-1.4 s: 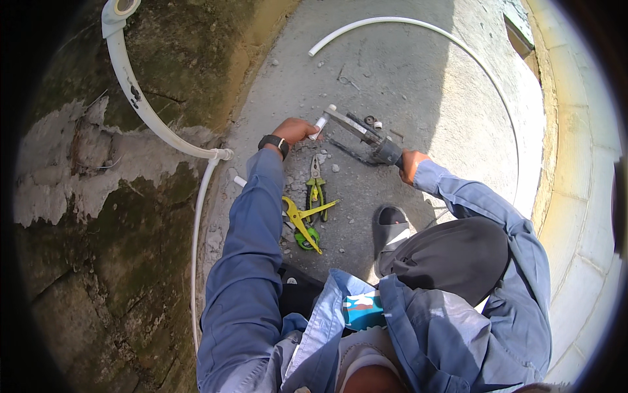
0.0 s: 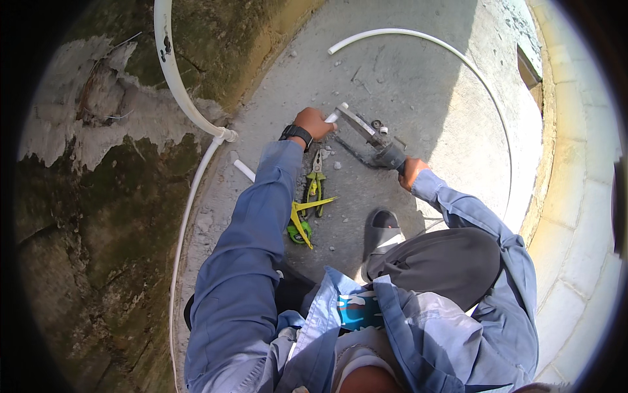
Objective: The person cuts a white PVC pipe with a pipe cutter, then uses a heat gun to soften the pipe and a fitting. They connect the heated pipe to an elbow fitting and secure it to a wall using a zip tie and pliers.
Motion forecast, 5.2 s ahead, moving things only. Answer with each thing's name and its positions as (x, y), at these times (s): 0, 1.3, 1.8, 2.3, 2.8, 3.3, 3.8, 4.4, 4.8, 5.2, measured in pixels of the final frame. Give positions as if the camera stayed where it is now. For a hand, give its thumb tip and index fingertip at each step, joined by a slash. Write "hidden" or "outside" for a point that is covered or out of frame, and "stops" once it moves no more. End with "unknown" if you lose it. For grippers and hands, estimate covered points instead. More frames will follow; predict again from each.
short white pipe plug: (332, 118) (331, 122) (334, 118) (334, 116) (333, 118) (333, 117) (333, 118) (330, 119) (322, 98) (272, 9)
left hand: (332, 127)/(324, 124) (332, 118)/(327, 122) (332, 122)/(328, 125) (333, 123)/(327, 122) (334, 123)/(326, 121) (334, 123)/(326, 120) (333, 124)/(326, 120) (327, 127)/(321, 118) (323, 94)/(324, 94) (285, 18)/(294, 11)
right hand: (403, 175)/(406, 164) (400, 173)/(407, 164) (398, 174)/(408, 166) (399, 173)/(408, 167) (399, 174)/(408, 166) (399, 174)/(408, 167) (399, 174)/(408, 167) (399, 174)/(407, 166) (392, 126)/(404, 117) (296, 37)/(311, 8)

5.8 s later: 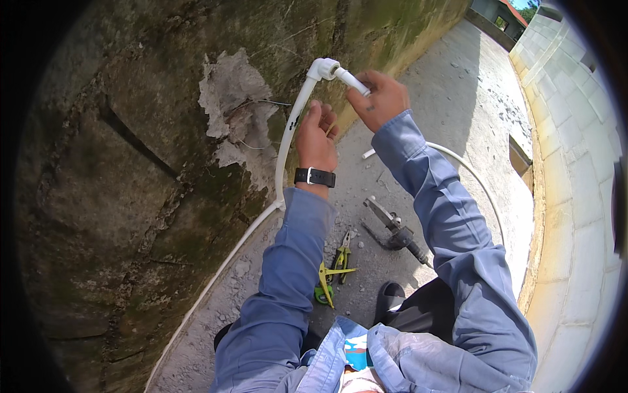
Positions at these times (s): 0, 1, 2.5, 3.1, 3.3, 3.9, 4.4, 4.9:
pipe fusion heating tool: (400, 235) (400, 235) (400, 235) (400, 235) (400, 235) (400, 235) (399, 232) (421, 187)
short white pipe plug: (351, 81) (338, 71) (331, 67) (347, 79) stops
left hand: (312, 104)/(321, 104) (289, 109)/(302, 106) (389, 172)/(387, 180) (307, 188)/(297, 196) (301, 204)/(290, 209) (297, 213)/(282, 216) (303, 226)/(291, 223) (308, 218)/(295, 216)
right hand: (353, 90)/(359, 81) (344, 80)/(347, 69) (329, 71)/(336, 67) (370, 61)/(380, 77) (408, 125)/(412, 133) (418, 238)/(422, 216) (410, 252)/(409, 245) (421, 196)/(424, 203)

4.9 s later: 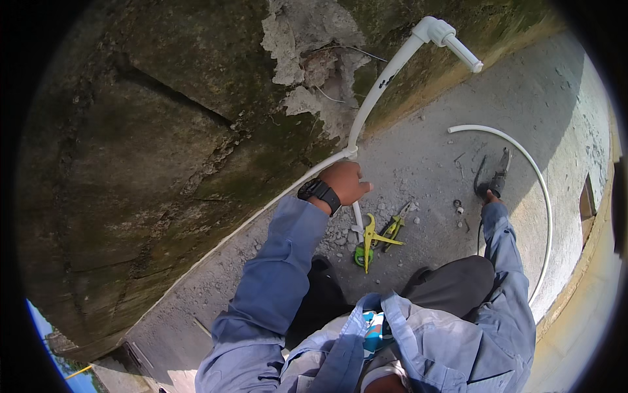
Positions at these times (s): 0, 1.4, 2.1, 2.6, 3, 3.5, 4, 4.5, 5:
green-handled pliers: (394, 225) (397, 218) (391, 188) (399, 184) (413, 203) stops
white pipe with elbow fitting: (383, 84) (383, 84) (383, 84) (383, 84) (374, 86) (375, 85) (365, 99) (330, 93) (320, 90)
thin metal tie wire: (329, 97) (329, 97) (329, 97) (329, 97) (329, 97) (315, 100) (309, 99) stops
left hand: (373, 184)/(360, 175) (362, 179)/(346, 177) (373, 213)/(359, 210) (405, 200)/(392, 205) (352, 135)/(354, 138) (330, 103)/(338, 100) (328, 105)/(325, 105) (326, 108)/(327, 109) (325, 114)/(326, 114)
right hand: (490, 192)/(490, 201) (387, 219)/(396, 221) (382, 188)/(383, 184) (389, 188)/(397, 188) (404, 126)/(407, 119) (401, 76)/(397, 65) (399, 85)/(392, 82) (358, 105)/(349, 78) (350, 110)/(341, 81)

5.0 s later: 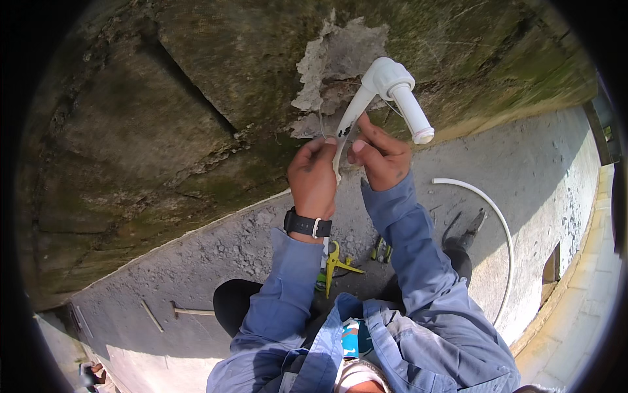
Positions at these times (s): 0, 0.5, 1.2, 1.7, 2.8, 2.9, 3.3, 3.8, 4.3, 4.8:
white pipe with elbow fitting: (345, 127) (349, 123) (353, 134) (348, 133) (366, 115) (364, 113) (368, 108) (351, 133) (332, 125) (335, 126)
thin metal tie wire: (321, 126) (325, 126) (322, 125) (323, 128) (329, 122) (327, 121) (324, 124) (325, 133) (334, 146) (344, 142)
left hand: (332, 141)/(332, 141) (331, 140)/(334, 142) (331, 141)/(331, 139) (329, 142)/(331, 141) (333, 143)/(339, 144) (330, 143)/(336, 145) (329, 140)/(333, 139) (318, 149)/(317, 146) (326, 156)/(327, 160) (326, 146)/(331, 169)
right hand: (358, 147)/(358, 116) (360, 137)/(356, 115) (364, 131)/(373, 104) (361, 144)/(361, 105) (348, 142)/(341, 121) (347, 141)/(340, 121) (339, 140)/(332, 116) (340, 129)/(340, 113) (351, 131)/(347, 104) (351, 126)/(351, 110)

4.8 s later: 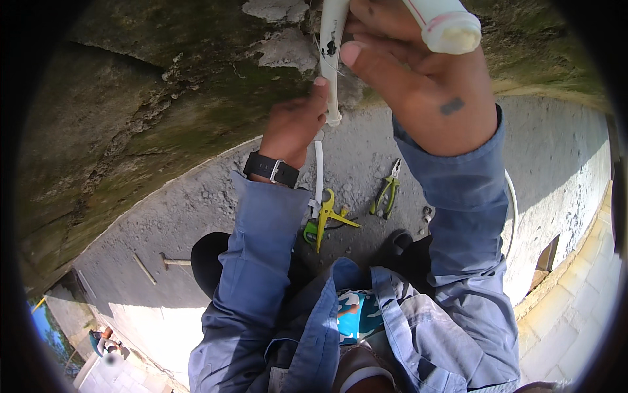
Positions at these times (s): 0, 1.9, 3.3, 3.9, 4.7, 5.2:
white pipe with elbow fitting: (330, 48) (324, 49) (344, 38) (334, 40) stops
thin metal tie wire: (335, 71) (317, 56) (368, 24) (344, 40) (342, 29) (352, 30)
left hand: (321, 79)/(328, 109) (337, 90)/(336, 83) (334, 67)/(350, 74) (339, 63)/(349, 66) (328, 63)/(342, 63) (325, 68)/(342, 66)
right hand: (357, 49)/(358, 21) (335, 68)/(336, 25) (330, 75)/(364, 38) (352, 60)/(349, 44) (372, 32)/(382, 13) (374, 31)/(360, 23)

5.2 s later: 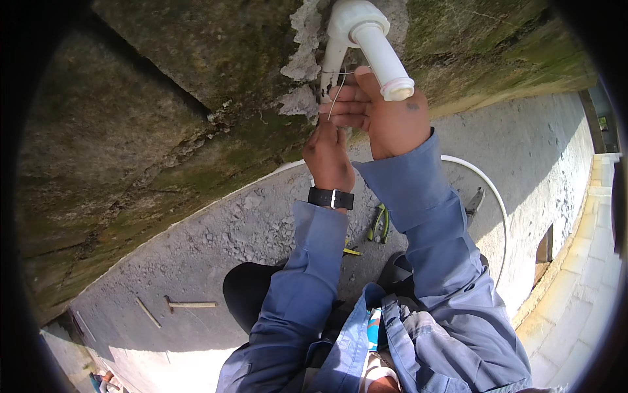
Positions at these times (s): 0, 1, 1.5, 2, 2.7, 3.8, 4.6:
green-handled pliers: (380, 221) (380, 221) (380, 221) (380, 221) (380, 221) (398, 181) (385, 129)
white pipe with elbow fitting: (328, 84) (327, 88) (331, 89) (323, 86) (307, 72) (317, 88) (327, 86)
thin metal tie wire: (342, 79) (342, 81) (337, 74) (330, 68) (316, 86) (323, 83) (338, 80)
left hand: (321, 113)/(334, 110) (332, 116)/(342, 112) (323, 120)/(327, 116) (319, 115)/(324, 113) (320, 118)/(326, 120) (318, 115)/(316, 125) (325, 115)/(324, 121)
right hand: (363, 81)/(350, 74) (358, 98)/(359, 94) (344, 90)/(351, 80) (336, 84)/(345, 78) (357, 74)/(338, 89) (402, 220)/(389, 202) (406, 186)/(396, 143)

